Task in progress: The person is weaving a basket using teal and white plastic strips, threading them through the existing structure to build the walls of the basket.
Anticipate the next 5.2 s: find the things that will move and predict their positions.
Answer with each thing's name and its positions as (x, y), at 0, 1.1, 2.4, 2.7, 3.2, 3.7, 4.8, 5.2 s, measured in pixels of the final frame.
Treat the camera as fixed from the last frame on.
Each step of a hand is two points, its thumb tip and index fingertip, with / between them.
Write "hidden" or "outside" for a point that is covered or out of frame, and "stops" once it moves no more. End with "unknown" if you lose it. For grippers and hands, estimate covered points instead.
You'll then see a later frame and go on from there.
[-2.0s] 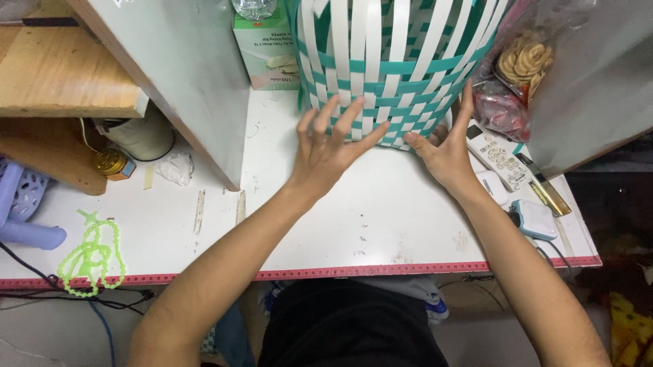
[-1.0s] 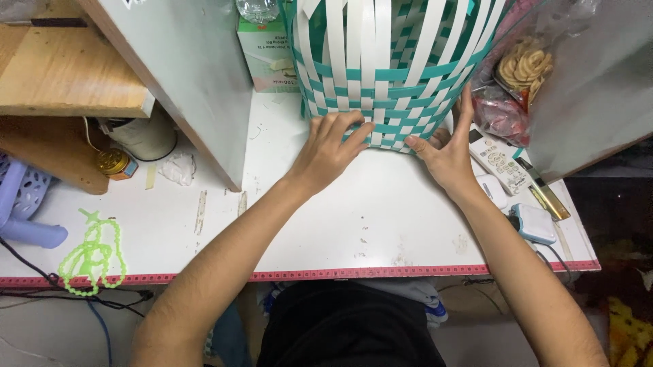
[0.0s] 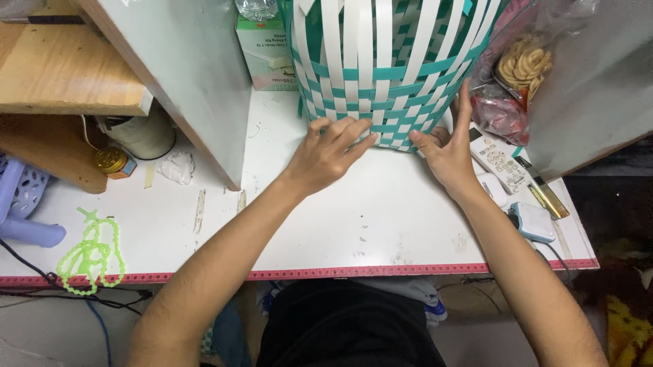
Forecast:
left hand: (364, 141)/(374, 141) (365, 128)/(366, 125) (367, 119)/(368, 122) (371, 121)/(368, 123) (368, 113)/(370, 120) (369, 112)/(370, 121) (369, 120)/(367, 130) (367, 121)/(371, 131)
right hand: (408, 126)/(469, 77) (410, 128)/(468, 81) (411, 128)/(466, 88) (411, 130)/(464, 88) (389, 151)/(400, 132) (399, 144)/(387, 135) (430, 129)/(430, 123) (415, 62)/(422, 53)

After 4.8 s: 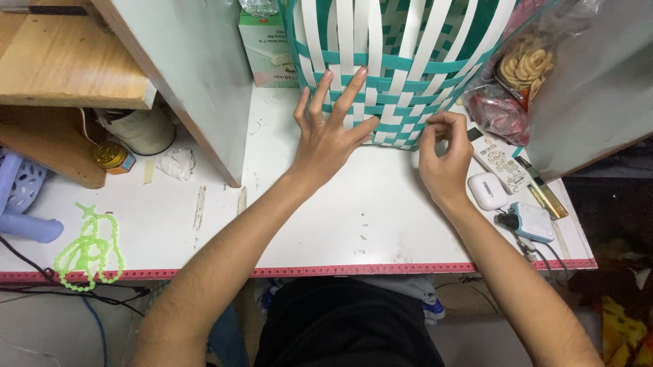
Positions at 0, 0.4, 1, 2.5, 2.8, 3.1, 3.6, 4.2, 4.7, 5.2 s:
left hand: (371, 117)/(370, 127) (369, 118)/(373, 128) (376, 117)/(397, 114) (368, 134)/(372, 126) (368, 135)/(372, 126) (367, 136)/(371, 127) (370, 135)/(373, 128) (347, 142)/(337, 128) (347, 142)/(335, 117) (365, 140)/(377, 104)
right hand: (432, 127)/(432, 121) (420, 58)/(427, 50) (411, 68)/(407, 49) (423, 125)/(409, 122) (420, 128)/(408, 128) (412, 131)/(405, 129) (395, 135)/(406, 126) (402, 129)/(414, 123) (434, 106)/(463, 92) (423, 116)/(481, 78)

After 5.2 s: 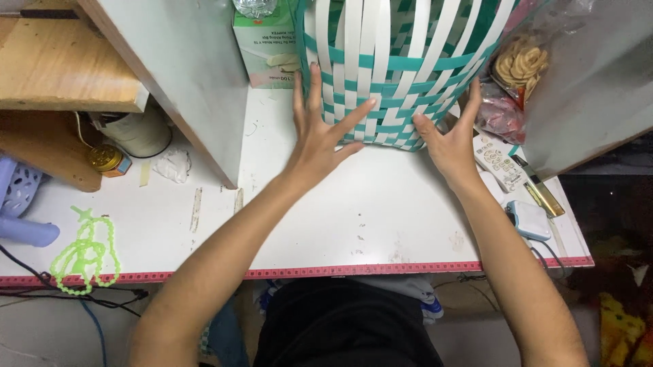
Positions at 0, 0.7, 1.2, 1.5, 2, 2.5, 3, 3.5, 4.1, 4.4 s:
left hand: (361, 139)/(372, 103) (368, 145)/(375, 107) (373, 146)/(380, 105) (377, 143)/(369, 105) (379, 136)/(368, 104) (371, 136)/(367, 97) (365, 142)/(382, 102) (360, 138)/(378, 98) (367, 133)/(384, 89) (368, 132)/(385, 90)
right hand: (418, 114)/(476, 76) (397, 32)/(433, 33) (391, 39)/(406, 49) (392, 39)/outside (397, 37)/(409, 47) (419, 16)/(426, 17) (435, 5)/(440, 10) (438, 100)/(508, 49) (402, 147)/(411, 127) (384, 150)/(385, 128)

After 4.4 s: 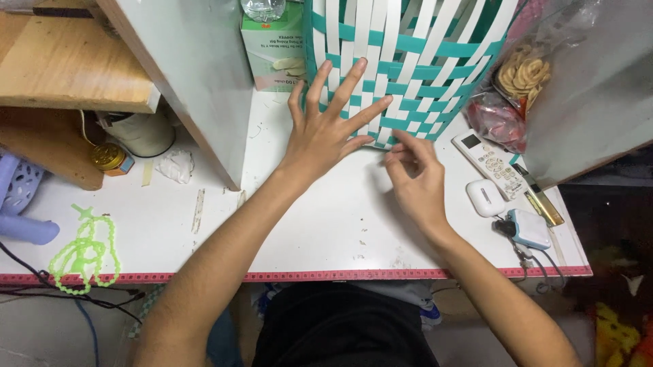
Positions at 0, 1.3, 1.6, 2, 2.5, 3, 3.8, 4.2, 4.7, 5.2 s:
teal and white woven basket: (402, 69) (412, 76) (419, 79) (419, 77) (419, 78) (422, 79) (424, 81) (425, 81) (422, 83) (427, 85)
white plastic strip: (393, 107) (396, 233) (393, 234) (433, 70) (398, 236) (392, 242) (397, 242) (401, 239) (382, 238) (409, 249)
left hand: (372, 137)/(391, 96) (375, 141)/(396, 96) (381, 146)/(402, 104) (383, 146)/(400, 116) (383, 146)/(402, 114) (387, 135)/(405, 113) (388, 121)/(407, 115) (391, 122)/(409, 114) (382, 136)/(407, 110) (384, 126)/(410, 115)
right hand: (388, 156)/(389, 133) (403, 246)/(389, 246) (423, 224)/(397, 225) (421, 174)/(409, 149) (381, 192)/(370, 184) (388, 195)/(371, 177) (391, 188)/(385, 179) (392, 185)/(382, 178) (401, 175)/(384, 165) (398, 189)/(394, 182)

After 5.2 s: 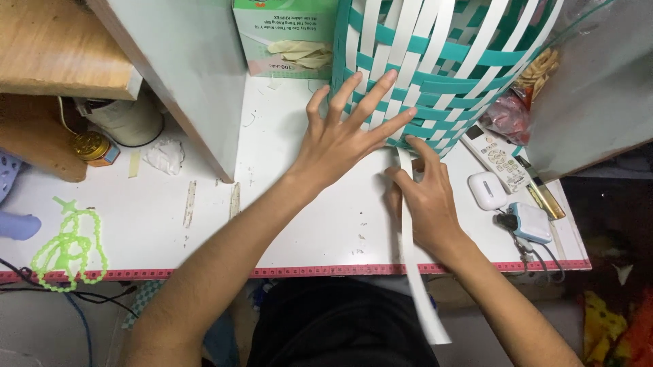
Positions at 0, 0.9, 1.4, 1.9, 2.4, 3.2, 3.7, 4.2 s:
white plastic strip: (409, 245) (399, 220) (488, 79) (474, 65) (459, 65) (458, 180) (430, 162) (436, 172)
left hand: (386, 117)/(414, 106) (365, 142)/(389, 139) (366, 150)/(398, 138) (367, 153)/(397, 130) (365, 153)/(395, 129) (369, 155)/(398, 132) (404, 149)/(411, 160) (401, 115)/(407, 128)
right hand: (398, 183)/(395, 176) (404, 189)/(389, 181) (422, 142)/(422, 142) (426, 119)/(428, 122) (425, 114)/(429, 111) (420, 184)/(419, 180) (446, 206)/(444, 206) (457, 201)/(431, 215)

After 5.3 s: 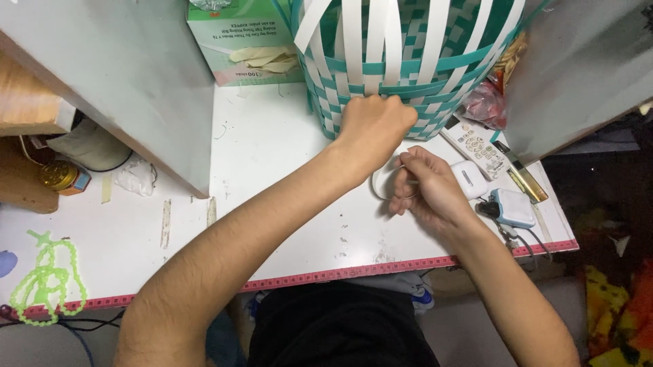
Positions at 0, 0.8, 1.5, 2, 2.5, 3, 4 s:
white plastic strip: (375, 183) (370, 180) (374, 176) (374, 174) (373, 174) (366, 169) (375, 171)
left hand: (381, 124)/(396, 131) (382, 140)/(398, 128) (379, 123)/(390, 126) (377, 121)/(389, 130) (381, 127)/(393, 127) (389, 123)/(391, 124) (400, 118)/(383, 136)
right hand: (406, 155)/(397, 163) (409, 152)/(400, 161) (408, 152)/(399, 161) (411, 151)/(404, 162) (409, 144)/(399, 152) (400, 135)/(391, 132) (412, 125)/(408, 136)

